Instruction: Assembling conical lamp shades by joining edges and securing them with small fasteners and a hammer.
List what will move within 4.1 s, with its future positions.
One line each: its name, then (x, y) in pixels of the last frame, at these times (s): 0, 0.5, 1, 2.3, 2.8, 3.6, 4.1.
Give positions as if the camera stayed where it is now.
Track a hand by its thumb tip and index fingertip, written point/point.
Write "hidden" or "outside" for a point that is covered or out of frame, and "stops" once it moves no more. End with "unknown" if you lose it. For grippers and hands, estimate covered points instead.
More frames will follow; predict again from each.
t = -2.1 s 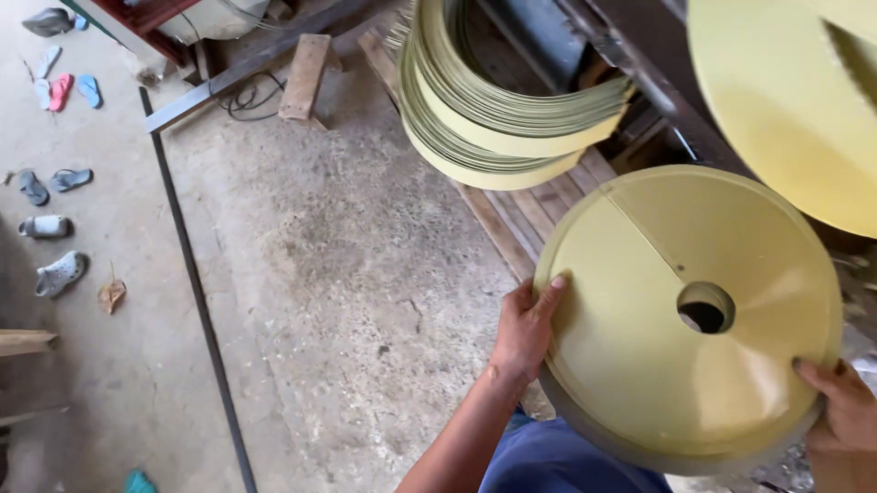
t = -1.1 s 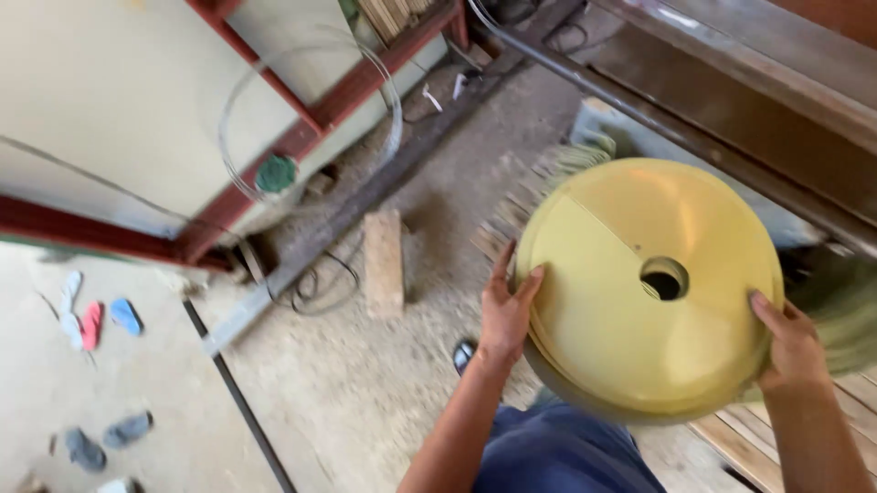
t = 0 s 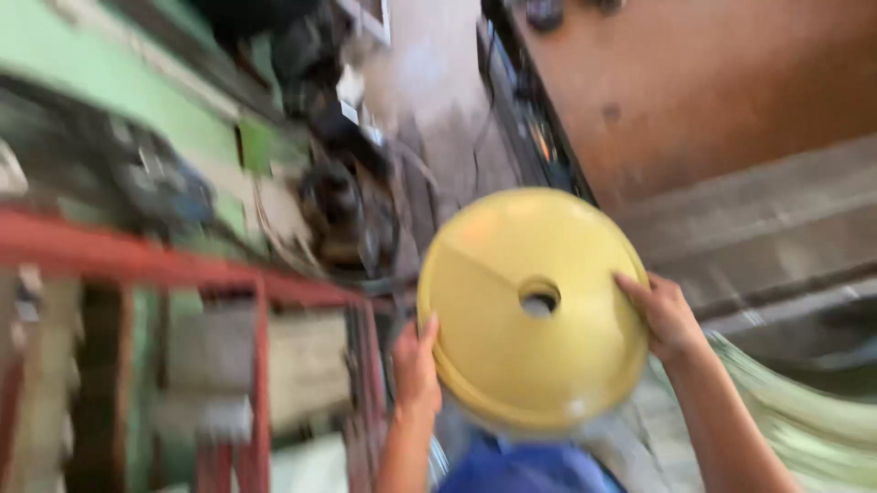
stack of yellow metal cones: (533, 307) (521, 209) (611, 128) outside outside outside outside
stack of flat white discs: (534, 433) (480, 292) (558, 181) (734, 26) stops
left hand: (431, 319)/(438, 312) (430, 187)/(441, 188) (539, 84)/(543, 94) (656, 23)/(652, 37) (656, 5)/outside (635, 13)/(647, 4) (647, 19)/(645, 1)
right hand: (620, 278)/(607, 276) (610, 195)/(602, 202) (696, 135)/(686, 147) (597, 121)/(601, 133) (639, 129)/(647, 137) (683, 89)/(695, 95) outside

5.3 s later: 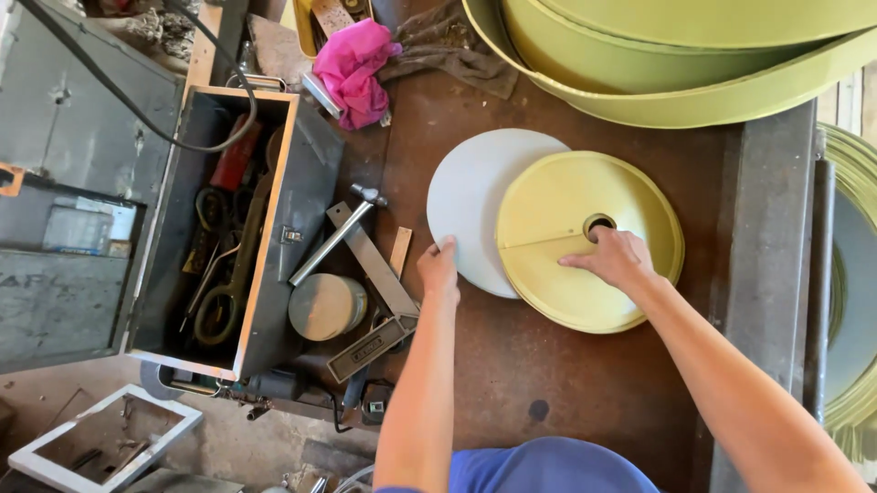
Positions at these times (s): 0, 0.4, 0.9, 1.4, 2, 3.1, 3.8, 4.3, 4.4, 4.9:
stack of yellow metal cones: (589, 241) (608, 244) (598, 249) stops
single yellow metal cone: hidden hidden hidden hidden (593, 249) (639, 276) (490, 373) (488, 379) (491, 381) (510, 409)
stack of flat white discs: (477, 205) (417, 272) (498, 341) (519, 384) (494, 380) (505, 377) (469, 354) stops
left hand: (451, 239)/(453, 238) (354, 289)/(368, 287) (391, 359)/(394, 349) (429, 388)/(433, 371) (423, 406)/(417, 402) (420, 403)/(413, 398) (442, 399)/(408, 378) (426, 402)/(413, 390) (426, 402)/(417, 392) (422, 401)/(402, 388)
right hand: (562, 264)/(596, 243) (584, 273)/(607, 241) (592, 347)/(590, 328) (603, 409)/(603, 392) (570, 273)/(593, 240) (600, 309)/(623, 291) (568, 396)/(588, 381) (565, 385)/(582, 377) (569, 385)/(582, 379) (607, 422)/(597, 412)

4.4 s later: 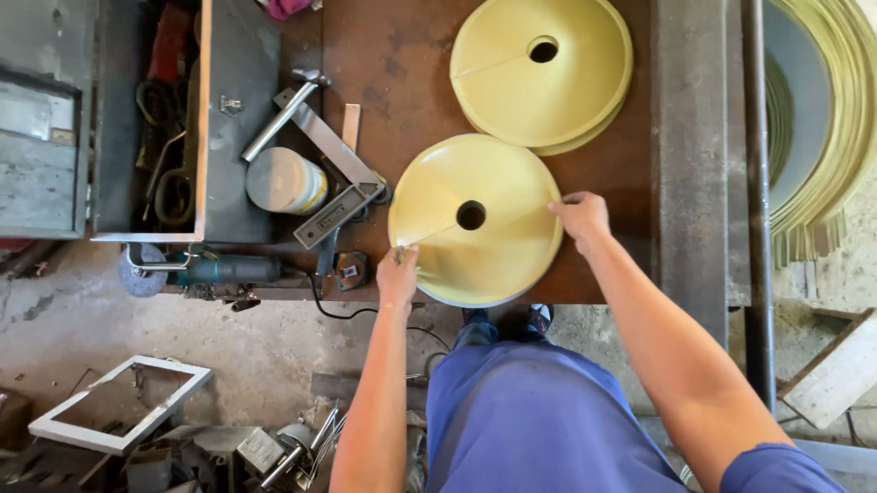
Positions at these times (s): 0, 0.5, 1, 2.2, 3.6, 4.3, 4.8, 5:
single yellow metal cone: (474, 219) (492, 226) (668, 243) (679, 262) (685, 257) stops
left hand: (415, 246)/(407, 247) (409, 239)/(390, 236) (560, 196)/(565, 203) (585, 204)/(588, 210) (602, 195)/(598, 200) (583, 201)/(590, 212) (587, 210)/(590, 213) (587, 210)/(591, 212)
right hand: (548, 207)/(560, 202) (582, 210)/(573, 210) (778, 288)/(764, 281) (778, 320)/(768, 313) (777, 323)/(765, 319) (791, 318)/(776, 313) (778, 315)/(770, 312) (779, 315)/(770, 310)

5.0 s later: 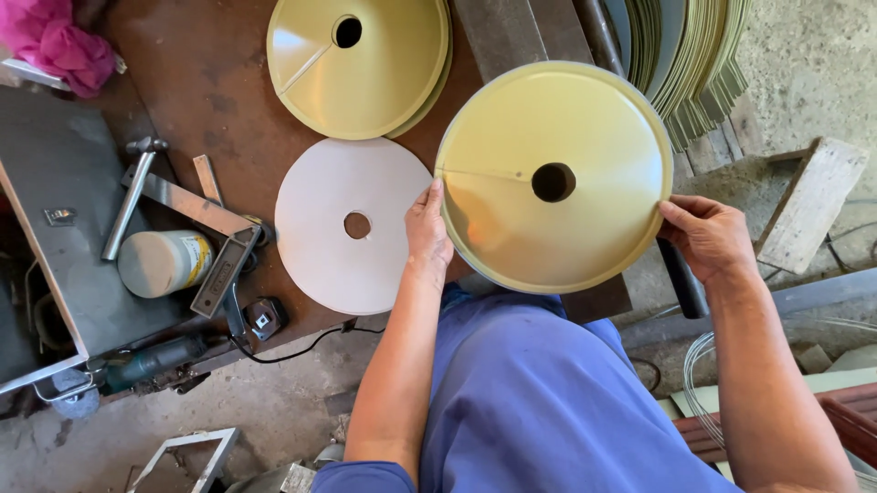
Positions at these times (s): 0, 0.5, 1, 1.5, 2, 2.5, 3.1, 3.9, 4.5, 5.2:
single yellow metal cone: (554, 178) (555, 185) (557, 185) (555, 186) (554, 186) (556, 186) (663, 157) (748, 175) (563, 160) (566, 160)
flat disc, white on one side and yellow on the other: hidden hidden hidden hidden hidden hidden (502, 193) (536, 159) hidden hidden
left hand: (435, 183)/(447, 179) (438, 167)/(451, 169) (442, 167)/(449, 171) (440, 169)/(447, 169) (437, 170)/(447, 171) (432, 175)/(452, 177) (448, 174)/(457, 170) (557, 279)/(573, 252) (441, 191)/(456, 191) (452, 183)/(461, 189)
right hand: (668, 204)/(663, 200) (675, 202)/(666, 199) (673, 198)/(666, 199) (672, 198)/(665, 198) (670, 198)/(665, 198) (661, 191)/(688, 176) (629, 208)/(661, 183) (700, 204)/(744, 204) (532, 189)/(556, 179) (700, 162)/(679, 167)

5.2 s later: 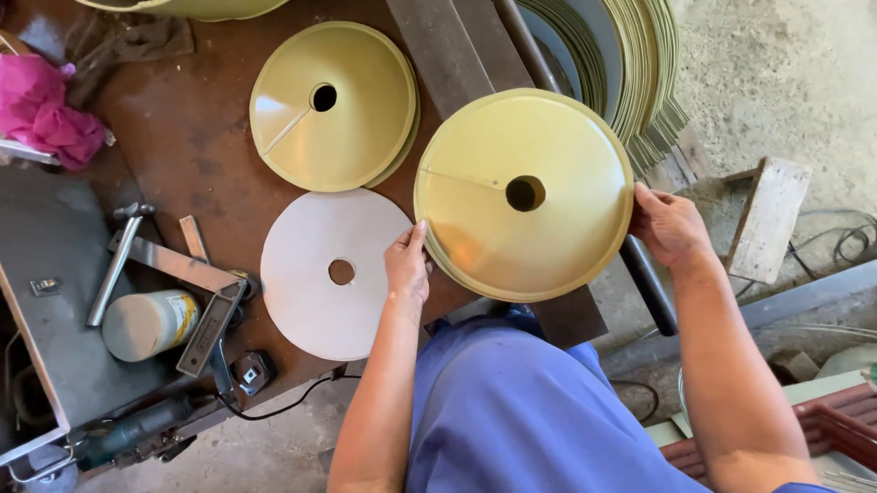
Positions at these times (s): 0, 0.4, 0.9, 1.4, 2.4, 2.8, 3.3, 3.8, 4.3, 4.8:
single yellow metal cone: (523, 194) (523, 196) (523, 198) (514, 196) (516, 200) (521, 200) (516, 205) (520, 203) (533, 204) (537, 210)
left hand: (422, 223)/(431, 228) (419, 223)/(430, 227) (418, 226)/(429, 229) (410, 220)/(422, 214) (421, 217)/(425, 214) (417, 162)/(426, 165) (416, 168)/(423, 171) (418, 166)/(425, 173) (414, 171)/(422, 172) (425, 169)/(433, 171)
right hand: (641, 185)/(625, 192) (628, 197)/(618, 197) (625, 200)/(623, 204) (623, 212)/(613, 214) (621, 217)/(610, 219) (622, 218)/(613, 219) (618, 221)/(608, 220) (617, 217)/(610, 219) (642, 233)/(636, 230) (638, 239)/(632, 236)

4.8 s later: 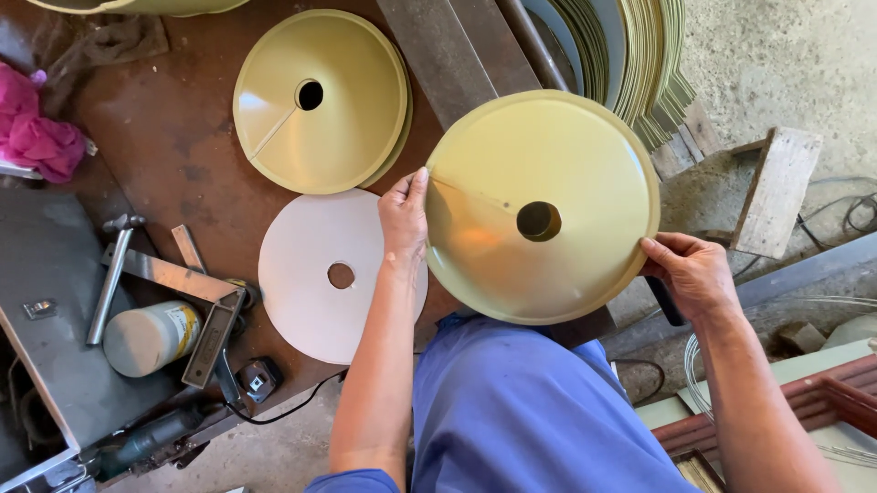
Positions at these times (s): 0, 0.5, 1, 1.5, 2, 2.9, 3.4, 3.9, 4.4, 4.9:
single yellow metal cone: (541, 210) (535, 217) (535, 217) (532, 208) (515, 205) stops
left hand: (421, 172)/(430, 172) (427, 171)/(435, 173) (436, 164)/(441, 168) (452, 128)/(448, 133) (422, 217)/(408, 209) (314, 434)/(302, 419) (369, 429)/(373, 422) (373, 425)/(376, 415) (375, 386)/(381, 378) (334, 361)/(346, 354)
right hand: (649, 239)/(642, 235) (635, 246)/(627, 243) (638, 250)/(628, 249) (615, 276)/(608, 278) (575, 241)/(580, 231) (321, 397)/(326, 387) (399, 410)/(402, 398) (403, 311)/(400, 278) (399, 261)/(405, 226) (408, 303)/(417, 260)

